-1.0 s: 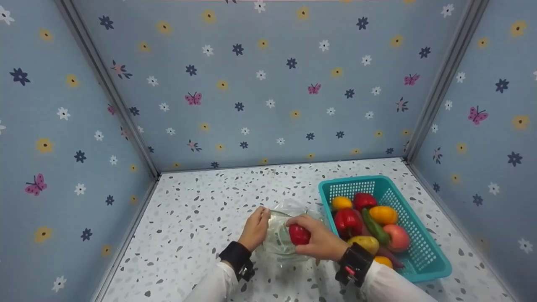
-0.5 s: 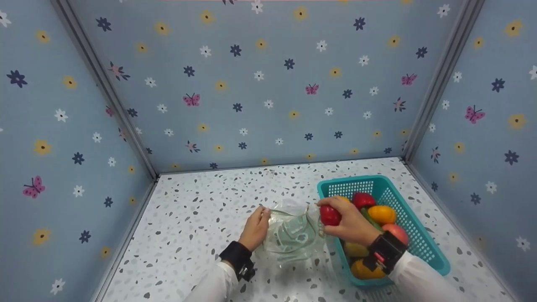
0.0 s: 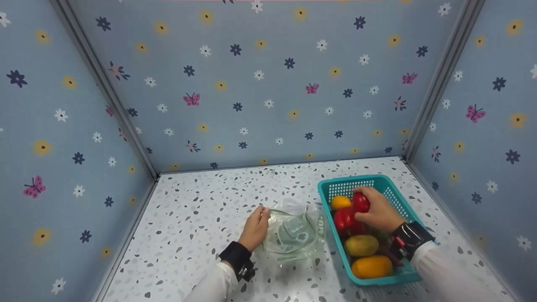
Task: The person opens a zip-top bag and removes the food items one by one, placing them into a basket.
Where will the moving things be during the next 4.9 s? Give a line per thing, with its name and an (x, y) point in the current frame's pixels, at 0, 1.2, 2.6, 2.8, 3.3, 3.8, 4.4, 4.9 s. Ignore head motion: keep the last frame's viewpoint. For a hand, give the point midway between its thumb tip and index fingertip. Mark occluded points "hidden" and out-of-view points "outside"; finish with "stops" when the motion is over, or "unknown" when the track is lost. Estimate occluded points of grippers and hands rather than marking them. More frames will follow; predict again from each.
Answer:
left hand: (263, 208) (261, 207) (259, 211) (258, 214) (255, 219) (252, 221) (257, 220) (257, 221)
right hand: (347, 198) (355, 204) (275, 234) (272, 237) (278, 245) unknown

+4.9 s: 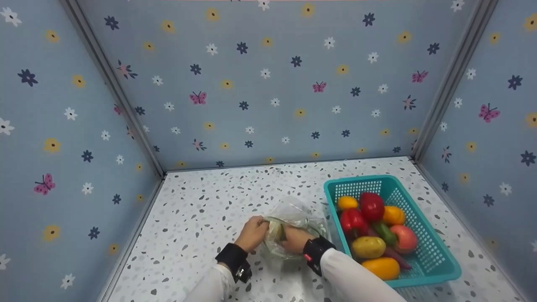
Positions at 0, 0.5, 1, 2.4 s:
small pale yellow fruit: (278, 232) (279, 237) (287, 231) (285, 244)

